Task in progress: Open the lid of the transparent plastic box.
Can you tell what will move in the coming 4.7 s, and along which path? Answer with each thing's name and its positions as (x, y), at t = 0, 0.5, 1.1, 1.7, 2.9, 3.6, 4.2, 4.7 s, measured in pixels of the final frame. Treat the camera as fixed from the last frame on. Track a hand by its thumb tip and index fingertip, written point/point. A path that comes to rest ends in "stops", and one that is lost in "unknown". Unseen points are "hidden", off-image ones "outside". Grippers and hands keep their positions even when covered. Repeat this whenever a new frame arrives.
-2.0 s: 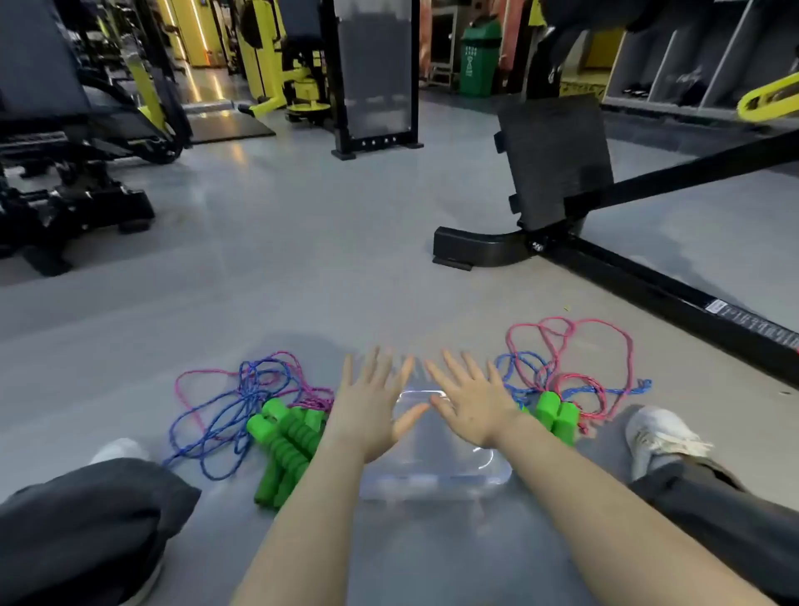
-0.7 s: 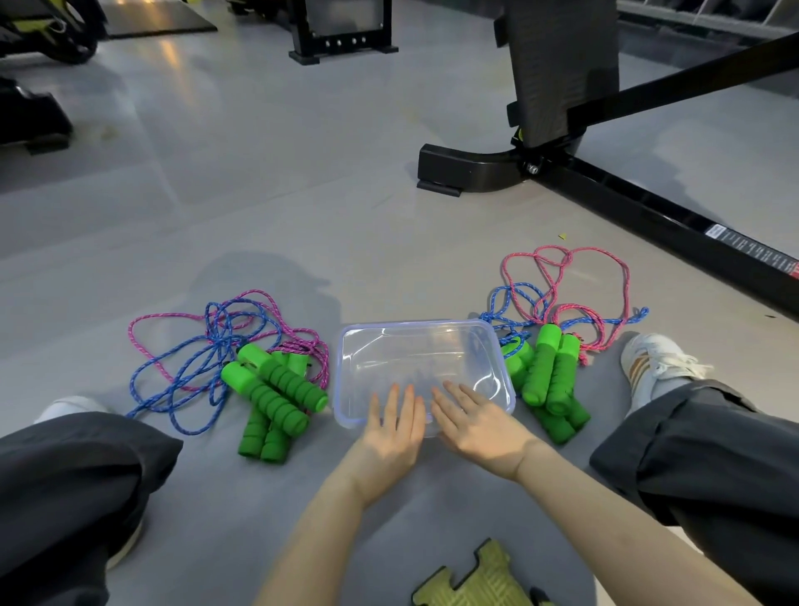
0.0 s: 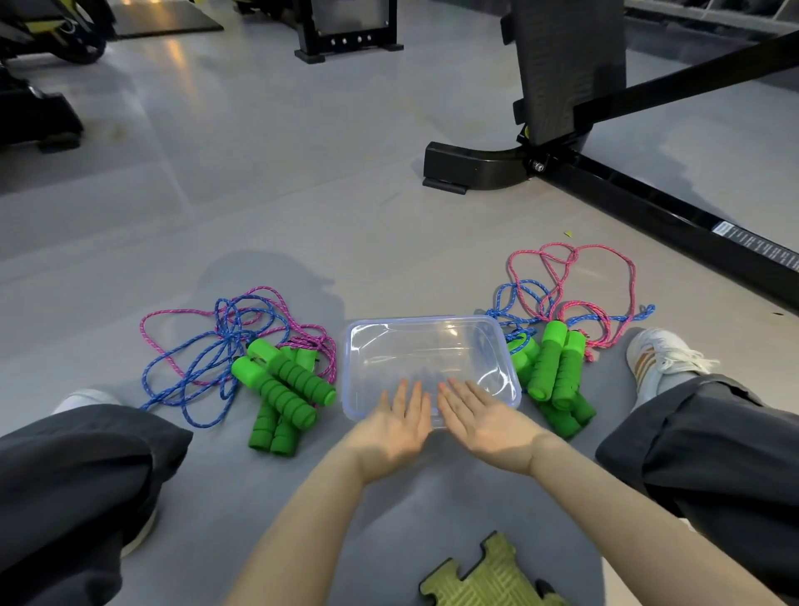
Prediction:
transparent plastic box: (429, 375) (412, 356) (403, 362) (401, 358) (406, 376) (413, 360) (412, 354) (418, 358)
clear lid with blue rim: (429, 366) (412, 346) (403, 355) (402, 349) (407, 368) (413, 352) (412, 346) (418, 350)
left hand: (418, 408)/(409, 401) (413, 450)/(386, 395) (398, 445)/(397, 388) (386, 406)/(387, 407) (371, 418)/(385, 396) (398, 413)/(389, 409) (398, 437)/(373, 386) (401, 429)/(415, 399)
right hand: (459, 410)/(444, 393) (435, 385)/(458, 384) (423, 371)/(430, 337) (432, 409)/(424, 402) (426, 391)/(425, 368) (450, 379)/(447, 387) (454, 384)/(460, 374) (460, 356)/(452, 326)

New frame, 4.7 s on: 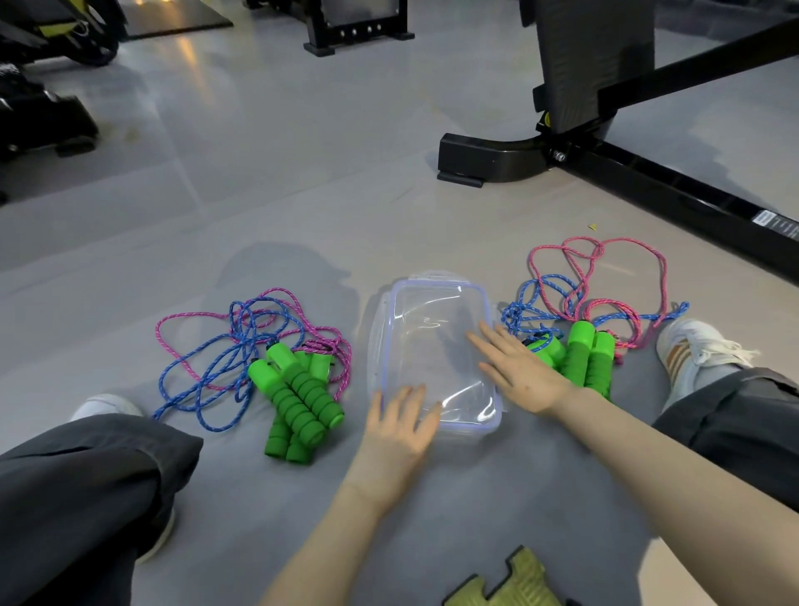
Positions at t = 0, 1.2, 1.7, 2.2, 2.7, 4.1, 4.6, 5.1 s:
transparent plastic box: (437, 362) (427, 353) (427, 356) (429, 355) (435, 350) (440, 341) (338, 283) (395, 339)
clear lid with blue rim: (437, 354) (427, 344) (427, 347) (429, 347) (435, 341) (524, 285) (521, 304) (467, 370)
left hand: (421, 438)/(435, 406) (436, 433)/(407, 414) (455, 436)/(437, 392) (436, 392)/(412, 346) (441, 383)/(413, 353) (420, 434)/(412, 418) (363, 369)/(348, 373) (385, 428)/(375, 433)
right hand: (482, 360)/(472, 328) (454, 430)/(461, 412) (457, 363)/(462, 327) (485, 342)/(494, 335) (496, 323)/(488, 330) (590, 270)/(588, 270) (562, 281)/(556, 278) (502, 335)/(501, 339)

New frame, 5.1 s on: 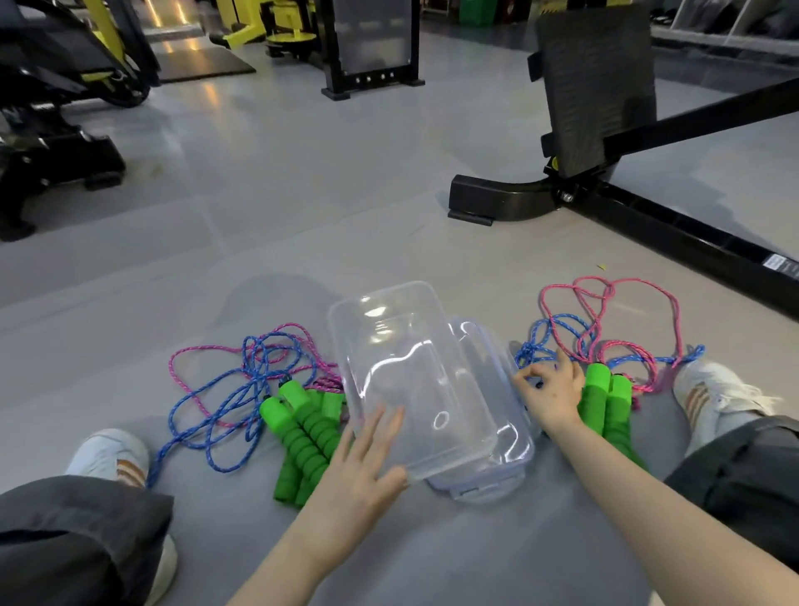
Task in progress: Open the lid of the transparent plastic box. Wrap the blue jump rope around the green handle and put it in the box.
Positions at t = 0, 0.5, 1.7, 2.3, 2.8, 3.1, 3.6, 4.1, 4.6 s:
transparent plastic box: (409, 381) (438, 417) (443, 406) (459, 400) stops
clear lid with blue rim: (481, 412) (447, 440) (452, 418) stops
blue jump rope with green handles: (303, 431) (303, 431) (303, 431) (303, 431) (271, 419) (265, 422) (278, 432) (278, 428) (285, 432)
left hand: (399, 475)/(389, 481) (429, 502)/(414, 494) (438, 412)/(406, 370) (485, 466)/(458, 422) (329, 449)/(295, 418) (350, 474)/(307, 432) (307, 494)/(310, 464) (272, 523)/(307, 434) (282, 494)/(317, 443)
right hand: (516, 377)/(515, 381) (492, 382)/(486, 386) (500, 385)/(493, 338) (480, 367)/(494, 342) (326, 425)/(312, 389) (335, 435)/(310, 435) (329, 427)/(291, 395) (334, 430)/(321, 409) (344, 434)/(323, 406)

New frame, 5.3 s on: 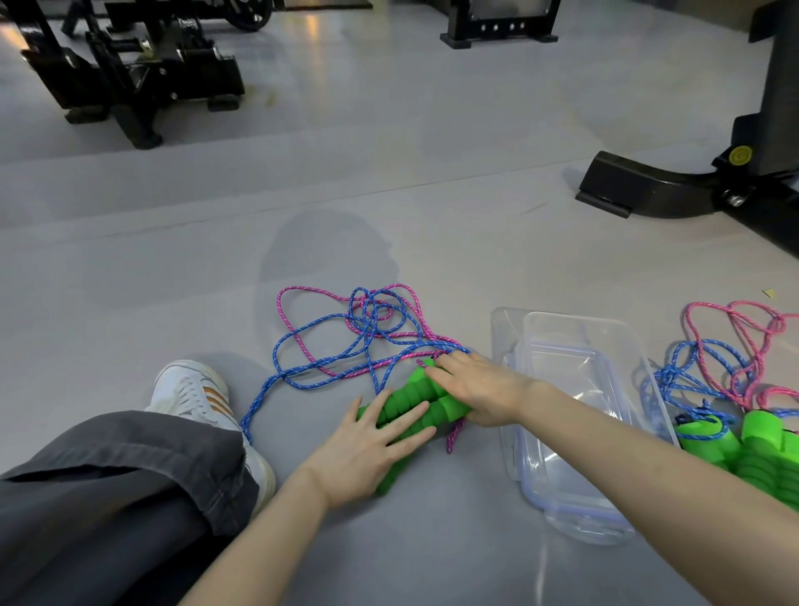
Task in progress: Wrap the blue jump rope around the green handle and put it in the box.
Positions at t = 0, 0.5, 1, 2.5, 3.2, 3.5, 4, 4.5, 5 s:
blue jump rope with green handles: (416, 402) (462, 315) (623, 212) outside (784, 87) (521, 127) (493, 138) (633, 159) (702, 111)
left hand: (370, 479)/(425, 428) (397, 356)/(465, 336) (471, 261)/(590, 252) (361, 75)/(441, 51) (671, 122)/(747, 128) (438, 158)/(509, 157) (405, 186)/(476, 176) (536, 207)/(617, 193) (611, 198)/(706, 152)
right hand: (453, 404)/(423, 365) (512, 340)/(479, 282) (697, 273)/(646, 162) outside (739, 218)/(738, 178) (788, 239)/(757, 254) (702, 346)/(694, 251) (701, 192)/(696, 193) (760, 127)/(716, 169)

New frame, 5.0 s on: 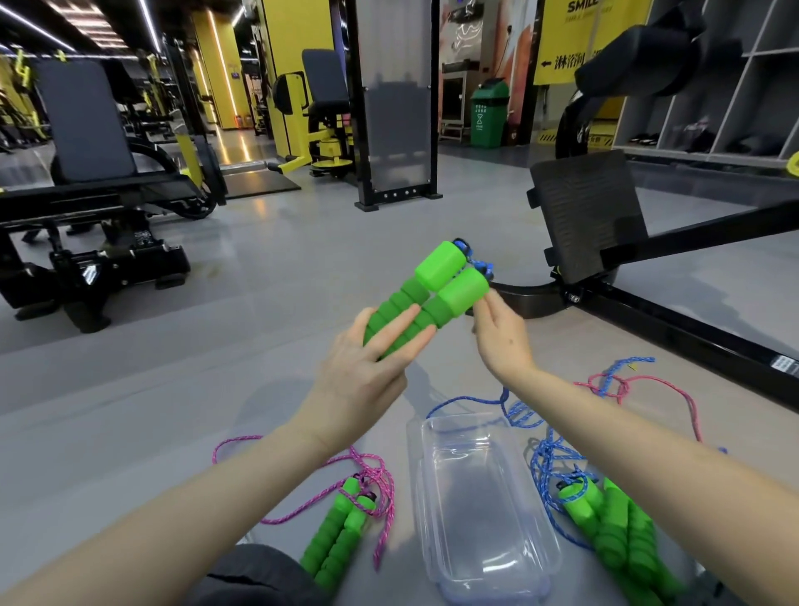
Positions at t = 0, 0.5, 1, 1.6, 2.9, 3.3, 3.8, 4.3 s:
blue jump rope with green handles: (422, 302) (386, 325) (430, 369) (456, 349) (394, 350) (471, 410) (457, 310) (381, 306)
left hand: (392, 352)/(427, 324) (341, 357)/(384, 344) (385, 386)/(422, 383) (417, 373)/(453, 363) (350, 376)/(393, 362) (427, 423)/(458, 422) (416, 347)/(455, 331) (348, 346)/(383, 322)
right hand: (475, 295)/(470, 315) (443, 348)/(446, 356) (459, 318)/(450, 329) (479, 298)/(489, 322) (489, 291)/(496, 313) (505, 262)/(517, 291) (514, 312)/(522, 333) (480, 339)/(468, 357)

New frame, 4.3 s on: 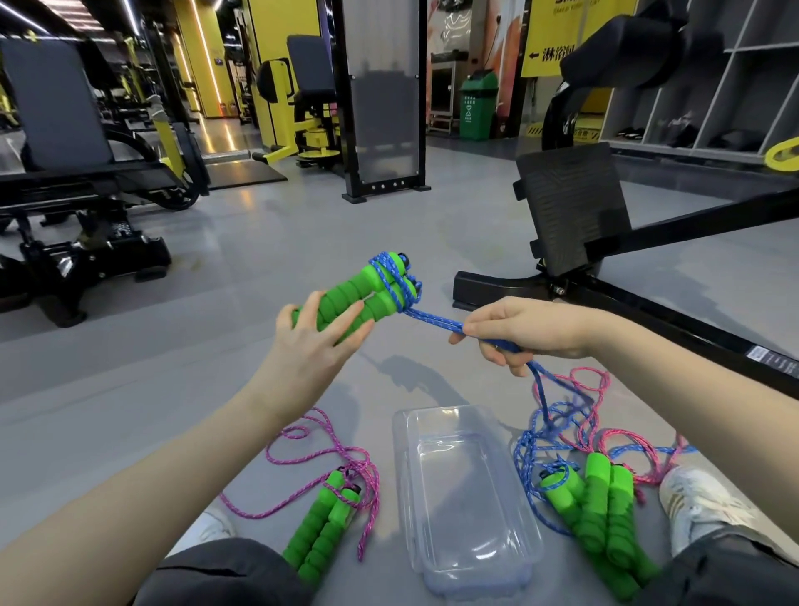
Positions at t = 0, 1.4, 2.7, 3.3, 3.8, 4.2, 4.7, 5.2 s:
blue jump rope with green handles: (362, 297) (485, 370) (355, 303) (429, 361) (494, 353) (435, 297) (377, 294) (376, 319)
left hand: (329, 338)/(365, 314) (451, 387)/(482, 382) (315, 351)/(358, 321) (386, 376)/(421, 373) (454, 376)/(484, 368) (399, 334)/(441, 313) (350, 336)/(383, 308) (353, 356)/(386, 335)
right hand: (462, 330)/(450, 348) (516, 258)/(542, 286) (455, 309)/(476, 329) (463, 259)/(496, 286) (498, 289)/(522, 304) (478, 294)/(493, 305) (450, 326)/(449, 349) (458, 304)/(485, 333)

